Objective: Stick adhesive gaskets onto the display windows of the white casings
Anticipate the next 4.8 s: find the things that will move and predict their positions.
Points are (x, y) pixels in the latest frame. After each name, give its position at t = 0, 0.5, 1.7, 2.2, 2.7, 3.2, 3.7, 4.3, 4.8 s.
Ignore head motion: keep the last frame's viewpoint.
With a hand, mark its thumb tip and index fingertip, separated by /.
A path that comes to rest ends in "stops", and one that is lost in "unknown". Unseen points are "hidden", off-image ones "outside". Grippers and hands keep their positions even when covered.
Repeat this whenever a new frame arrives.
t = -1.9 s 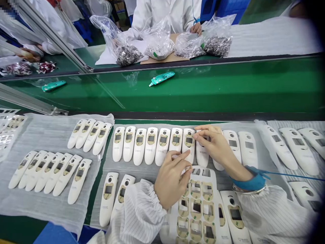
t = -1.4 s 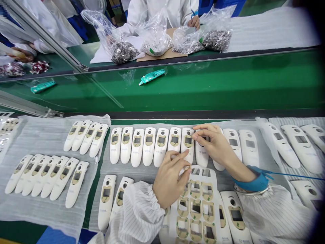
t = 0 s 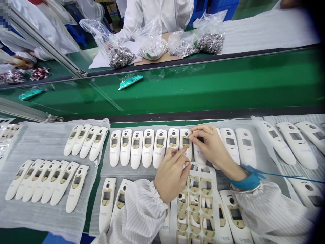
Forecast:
gasket backing sheet: (194, 205) (194, 206) (194, 216) (217, 239) (220, 228) (223, 214) (223, 211) stops
tan adhesive gasket: hidden hidden hidden hidden (214, 193) (203, 140) stops
left hand: (188, 165)/(190, 167) (187, 163)/(189, 165) (187, 164)/(188, 168) (196, 171)/(204, 175) (196, 165)/(199, 165) (199, 165)/(207, 168) (198, 165)/(206, 168) (199, 165)/(206, 168) (198, 164)/(204, 166)
right hand: (192, 136)/(190, 140) (195, 141)/(191, 140) (191, 154)/(186, 150) (207, 175)/(200, 175) (222, 187)/(219, 189) (205, 133)/(205, 137) stops

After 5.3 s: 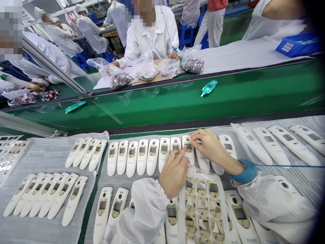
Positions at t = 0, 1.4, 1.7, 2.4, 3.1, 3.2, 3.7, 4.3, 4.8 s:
gasket backing sheet: (202, 209) hidden (173, 179) (186, 211) (194, 219) (195, 221) (197, 222) (192, 217) (193, 224)

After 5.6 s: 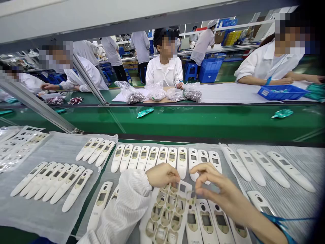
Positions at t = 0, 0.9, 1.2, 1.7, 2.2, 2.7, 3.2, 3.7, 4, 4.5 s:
gasket backing sheet: (168, 213) (189, 202) (189, 202) (191, 201) (191, 201) (194, 197) (192, 197) (193, 204) (201, 199) (201, 205)
tan adhesive gasket: (192, 197) (194, 155) (194, 155) (194, 156) (193, 157) (193, 157) (194, 158) hidden hidden hidden
left hand: (181, 180)/(181, 185) (192, 173)/(192, 179) (192, 173)/(192, 179) (194, 172)/(192, 177) (193, 171)/(191, 176) (193, 165)/(191, 165) (192, 162)/(190, 167) (191, 164)/(190, 173) (195, 167)/(197, 172) (195, 166)/(196, 175)
right hand: (197, 185)/(199, 190) (195, 151)/(196, 154) (196, 151)/(197, 155) (196, 152)/(197, 155) (197, 153)/(196, 156) (198, 154)/(196, 155) (202, 157)/(196, 154) (192, 166)/(190, 160) (198, 168)/(196, 163) (199, 173)/(194, 173)

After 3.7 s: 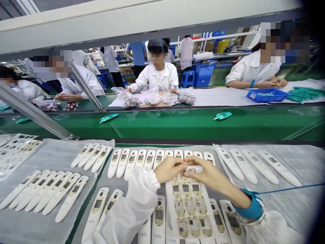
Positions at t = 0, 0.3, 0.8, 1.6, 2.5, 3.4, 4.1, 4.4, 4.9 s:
gasket backing sheet: (189, 205) (196, 200) (196, 205) (196, 210) (195, 211) (196, 210) (202, 208) (202, 206) (195, 203)
tan adhesive gasket: hidden hidden (189, 176) (199, 160) stops
left hand: (186, 166)/(185, 174) (189, 169)/(191, 173) (189, 167)/(191, 176) (196, 176)/(198, 182) (198, 177)/(198, 183) (198, 175)/(198, 181) (197, 169)/(199, 167) (197, 171)/(199, 167) (194, 164)/(197, 170)
right hand: (187, 167)/(185, 162) (192, 169)/(190, 164) (193, 174)/(189, 174) (201, 155)/(202, 159) (201, 155)/(205, 160) (200, 156)/(202, 160) (203, 158)/(201, 160) (206, 159)/(202, 155) (200, 162)/(199, 157)

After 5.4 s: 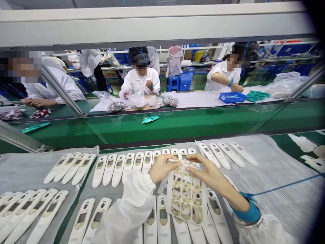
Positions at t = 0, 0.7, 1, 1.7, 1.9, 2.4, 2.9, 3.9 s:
gasket backing sheet: (186, 193) (199, 201) (189, 203) (199, 202) (199, 202) (199, 202) (198, 202) (199, 195)
tan adhesive gasket: hidden (187, 175) (192, 184) (193, 159) stops
left hand: (182, 163)/(180, 164) (189, 164)/(189, 172) (187, 171)/(187, 172) (193, 174)/(199, 174) (193, 174)/(199, 175) (193, 174)/(200, 170) (194, 174)/(200, 170) (193, 162)/(194, 164)
right hand: (187, 166)/(186, 159) (191, 172)/(187, 173) (197, 175)/(196, 178) (196, 149)/(196, 154) stops

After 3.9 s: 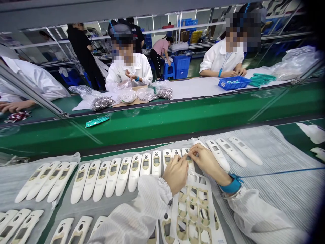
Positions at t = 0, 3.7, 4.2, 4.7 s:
gasket backing sheet: (193, 209) hidden (197, 198) (202, 185)
white foam sheet: (251, 178) (251, 178) (248, 185) (236, 184)
white casing: (228, 192) (228, 192) (228, 202) (224, 203)

